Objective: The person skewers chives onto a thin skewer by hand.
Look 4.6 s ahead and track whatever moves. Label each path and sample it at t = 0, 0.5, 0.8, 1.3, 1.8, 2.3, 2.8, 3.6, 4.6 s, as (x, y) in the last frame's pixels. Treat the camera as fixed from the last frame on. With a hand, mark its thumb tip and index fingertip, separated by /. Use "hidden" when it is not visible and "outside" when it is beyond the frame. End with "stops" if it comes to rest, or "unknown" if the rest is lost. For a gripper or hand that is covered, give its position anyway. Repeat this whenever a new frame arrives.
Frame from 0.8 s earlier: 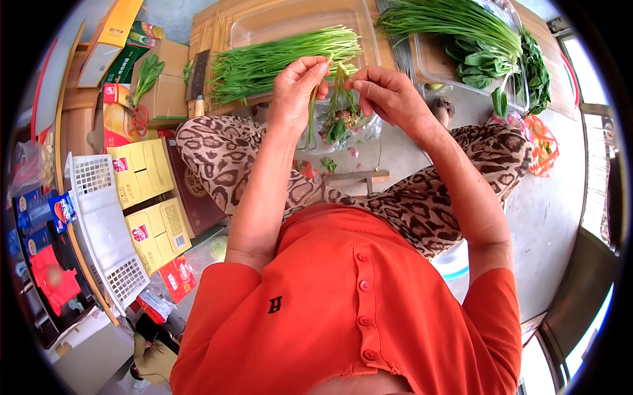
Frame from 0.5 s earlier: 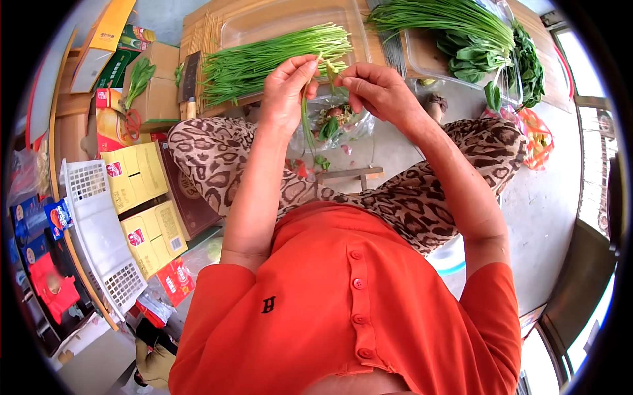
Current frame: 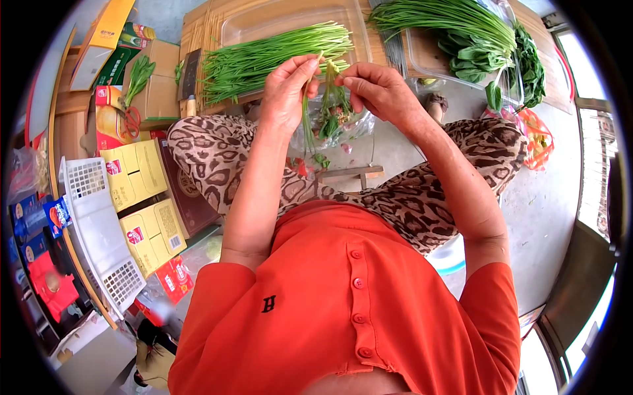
thin skewer with threaded chives: (333, 81) (333, 80) (331, 80) (329, 81) (329, 85) (303, 88) (338, 93) (384, 73) (372, 72)
small bunch of chives: hidden hidden hidden hidden hidden hidden hidden (307, 65) (273, 42)
left hand: (313, 62)/(319, 59) (313, 62)/(318, 60) (312, 64)/(317, 60) (314, 66)/(317, 62) (316, 70)/(321, 63) (311, 65)/(319, 67) (332, 72)/(338, 70) (326, 69)/(327, 57) (293, 28)/(299, 27)
right hand: (347, 81)/(341, 87) (346, 81)/(340, 87) (347, 82)/(340, 89) (346, 83)/(339, 90) (346, 81)/(338, 89) (361, 78)/(358, 79) (362, 78)/(362, 86) (403, 72)/(400, 80) (390, 65)/(387, 74)

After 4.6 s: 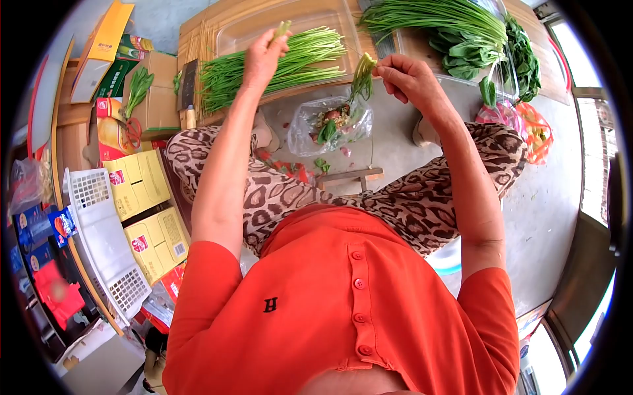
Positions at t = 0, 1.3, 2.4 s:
thin skewer with threaded chives: (362, 76) (339, 89) hidden
small bunch of chives: (265, 51) (295, 97) (293, 102)
left hand: (284, 36)/(290, 35) (293, 57)/(297, 53) (290, 60)/(298, 59)
right hand: (380, 68)/(377, 76) (355, 90)/(353, 97) unknown

